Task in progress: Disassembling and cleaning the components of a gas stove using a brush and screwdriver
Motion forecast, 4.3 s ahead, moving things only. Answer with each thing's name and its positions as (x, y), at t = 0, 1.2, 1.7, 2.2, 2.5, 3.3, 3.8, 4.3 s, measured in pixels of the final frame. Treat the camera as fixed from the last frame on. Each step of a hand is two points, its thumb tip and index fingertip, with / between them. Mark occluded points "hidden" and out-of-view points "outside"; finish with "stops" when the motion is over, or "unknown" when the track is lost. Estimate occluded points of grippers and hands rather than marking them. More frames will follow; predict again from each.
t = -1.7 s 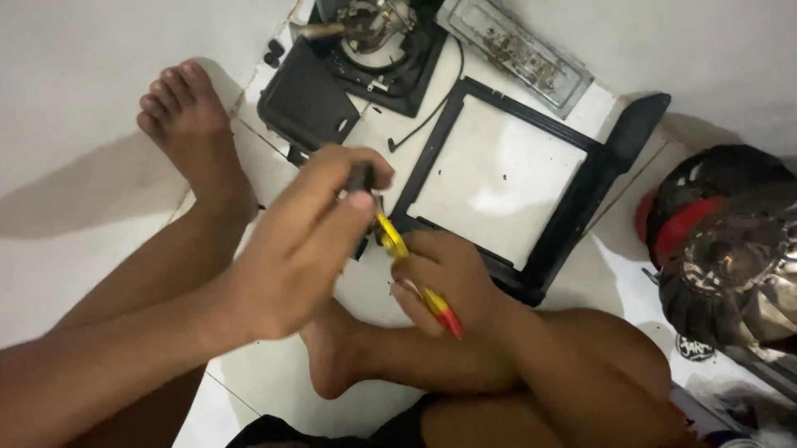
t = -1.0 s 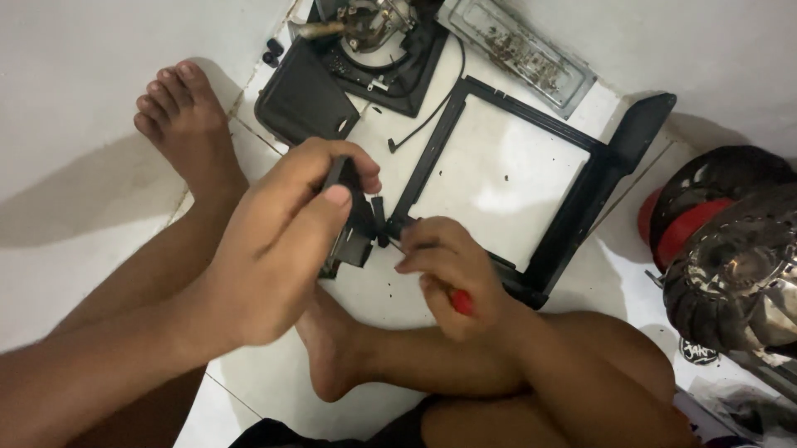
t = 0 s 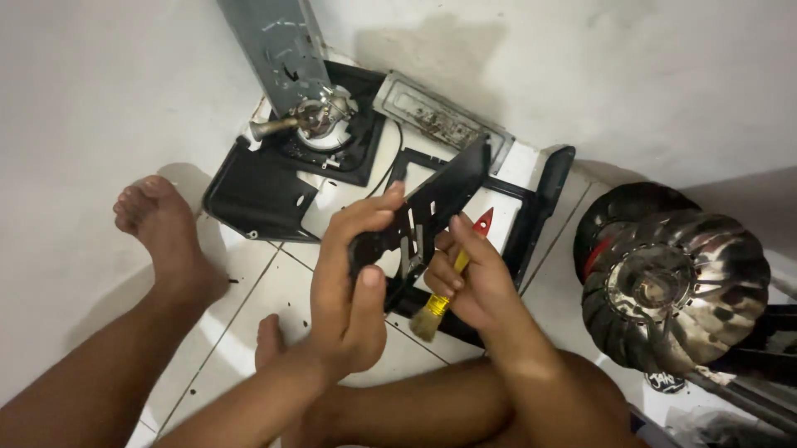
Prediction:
yellow paintbrush with red tip: (453, 274) (450, 261) (447, 264) (453, 256) (456, 253) (455, 259) stops
long black side panel with metal bracket: (423, 218) (444, 185) (451, 198) (466, 189) (453, 180) (476, 165) (479, 167) (492, 162)
left hand: (376, 263)/(387, 216) (376, 253)/(330, 208) (390, 261)/(353, 210) (388, 260)/(361, 214) (373, 253)/(354, 217) (387, 269)/(358, 208) (386, 271)/(358, 215) (391, 265)/(356, 220)
right hand: (465, 221)/(451, 236) (418, 253)/(451, 225) (425, 248)/(436, 232) (440, 248)/(450, 213) (435, 248)/(455, 209) (432, 261)/(436, 202) (433, 266)/(439, 212) (425, 267)/(433, 224)

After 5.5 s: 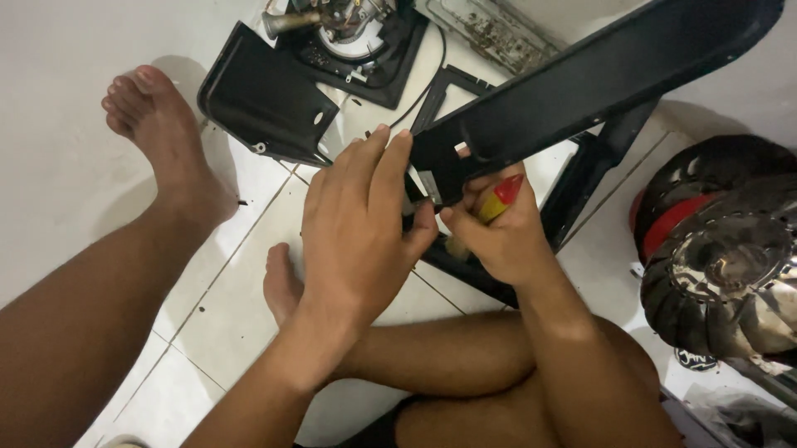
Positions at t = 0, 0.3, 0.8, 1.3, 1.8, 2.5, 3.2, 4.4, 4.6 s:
yellow paintbrush with red tip: (486, 212) (487, 212) (479, 213) (479, 209) (479, 208) (483, 213) (485, 206) (468, 184) (491, 175)
long black side panel with metal bracket: (567, 93) (570, 92) (544, 99) (554, 94) (560, 95) (561, 94) (519, 85) (391, 79) (401, 78)
left hand: (420, 204)/(400, 132) (422, 201)/(403, 132) (421, 209)/(399, 136) (418, 212)/(405, 130) (422, 211)/(410, 130) (422, 208)/(431, 135) (410, 192)/(415, 154) (368, 168)/(370, 129) (371, 166)/(374, 124)
right hand: (451, 219)/(470, 168) (452, 219)/(468, 168) (448, 217)/(468, 168) (443, 218)/(463, 168) (444, 217)/(462, 170) (451, 217)/(474, 175) (463, 219)/(465, 167) (468, 178)/(449, 192) (476, 177)/(455, 191)

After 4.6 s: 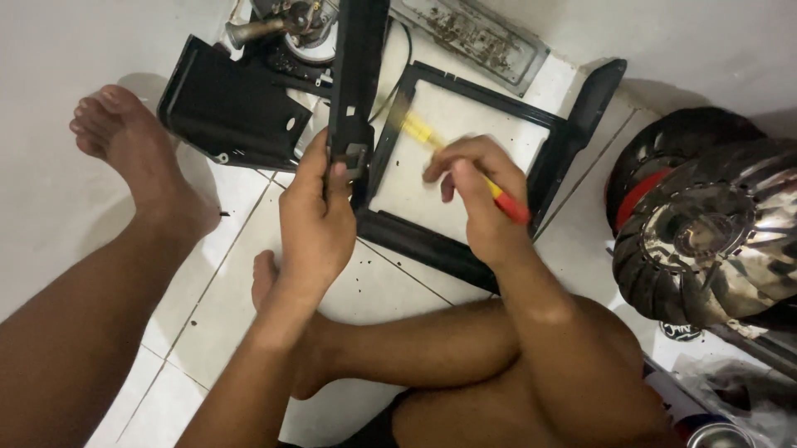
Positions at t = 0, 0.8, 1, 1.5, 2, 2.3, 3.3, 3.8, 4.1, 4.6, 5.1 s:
yellow paintbrush with red tip: (458, 164) (462, 171) (474, 158) (466, 183) (455, 217) (477, 187) (439, 184) (432, 239) stops
long black side panel with metal bracket: (357, 75) (387, 87) (415, 88) (529, 171) (421, 180) (393, 145) (395, 103) (398, 102) (395, 105) (387, 113) (387, 107)
left hand: (338, 165)/(336, 123) (355, 161)/(358, 131) (367, 177)/(375, 146) (358, 159)/(350, 133) (421, 195)/(409, 158) (383, 206)/(390, 133) (381, 151)/(386, 96) (379, 158)/(385, 109) (375, 163)/(378, 115) (373, 166)/(371, 131) (367, 168)/(364, 134)
right hand: (442, 167)/(424, 183) (443, 169)/(426, 141) (446, 138)/(454, 113) (463, 151)/(463, 134) (439, 201)/(401, 171) (430, 154)/(432, 125) (420, 187)/(411, 170) (395, 258)/(400, 249) (393, 254)/(395, 245) (394, 253)/(394, 241) (393, 252)/(392, 238)

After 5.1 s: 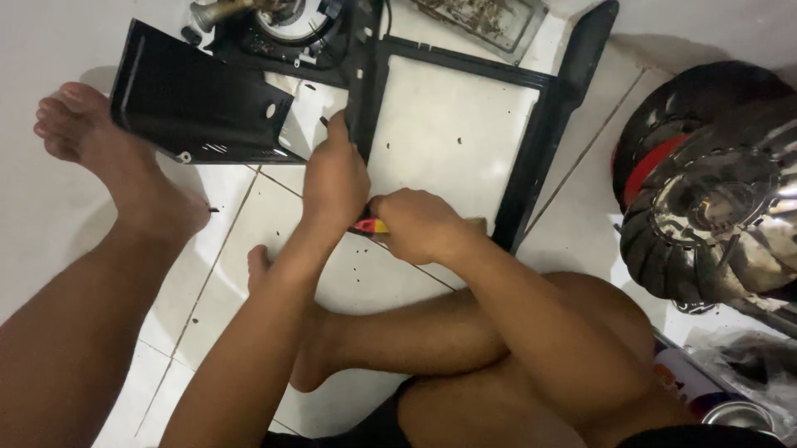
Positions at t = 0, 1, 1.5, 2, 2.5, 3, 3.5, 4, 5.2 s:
yellow paintbrush with red tip: (418, 227) (419, 226) (430, 149) (423, 154) (428, 152) (428, 141) (399, 131) (398, 145) (408, 122)
long black side panel with metal bracket: (364, 87) (371, 90) (374, 98) (373, 96) (373, 94) (369, 96) (356, 106) (370, 101) (379, 90)
left hand: (348, 153)/(342, 118) (361, 162)/(350, 115) (353, 186)/(352, 153) (351, 174)/(349, 145) (351, 180)/(343, 158) (352, 180)/(327, 147) (337, 201)/(333, 183) (337, 199)/(335, 172) (339, 203)/(340, 171)
right hand: (382, 240)/(380, 225) (383, 243)/(383, 227) (417, 157)/(410, 141) (412, 156)/(406, 144) (418, 156)/(409, 142) (421, 117)/(434, 137) (377, 128)/(365, 119) (371, 147)/(363, 142) (388, 143)/(378, 134)

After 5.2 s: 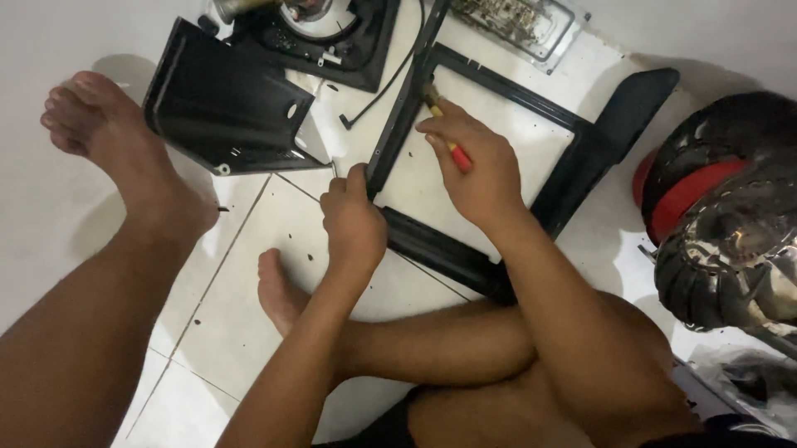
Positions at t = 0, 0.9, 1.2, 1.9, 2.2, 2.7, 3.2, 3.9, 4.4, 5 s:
yellow paintbrush with red tip: (445, 129) (468, 103) (458, 115) (471, 54) (491, 48) (479, 60) (476, 67) (477, 95) (475, 100) (470, 106)
right hand: (422, 149)/(412, 140) (469, 110)/(443, 103) (467, 109)/(441, 109) (496, 63)/(470, 47) (492, 64)/(465, 52) (489, 59)/(465, 44) (474, 69)/(450, 59) (465, 78)/(451, 95) (459, 82)/(474, 125) (454, 103)/(454, 96)

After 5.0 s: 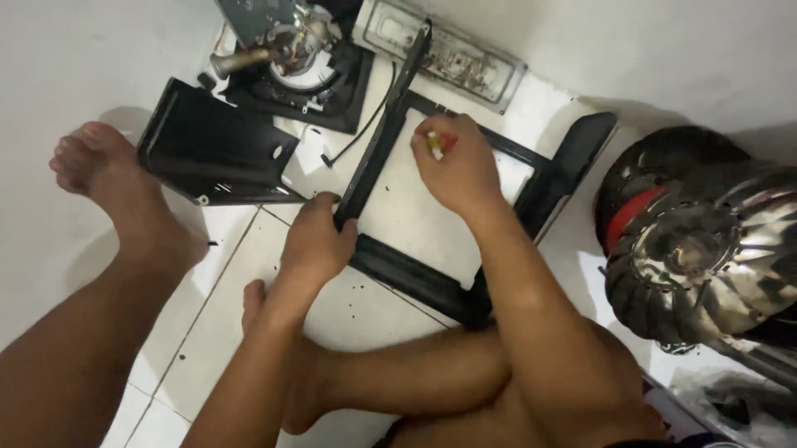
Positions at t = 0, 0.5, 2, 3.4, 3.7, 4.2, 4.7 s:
yellow paintbrush with red tip: (437, 144) (433, 158) hidden (443, 198) stops
long black side panel with metal bracket: (384, 134) (366, 150) (366, 150) (366, 150) (366, 150) (364, 143) (359, 122)
black rectangular stove frame: (451, 202) (451, 202) (451, 202) (451, 202) (451, 202) (427, 202) (397, 206)
black vented stove cover: (215, 147) (215, 147) (171, 120) (351, 132) (462, 93) (461, 95) (485, 167)
black-handled screwdriver: (316, 204) (316, 204) (411, 116) (460, 135) (542, 66) (538, 68) (523, 133)
left hand: (348, 221)/(333, 203) (309, 268)/(292, 237) (151, 238)/(185, 168) (211, 277)/(229, 244) (344, 256)/(303, 220) (318, 217)/(314, 210) (293, 189)/(274, 182)
right hand: (421, 141)/(421, 136) (432, 177)/(440, 151) (399, 139)/(398, 139) (410, 167)/(439, 166) (494, 92)/(510, 98) (493, 90)/(511, 101) (525, 158)/(534, 155)

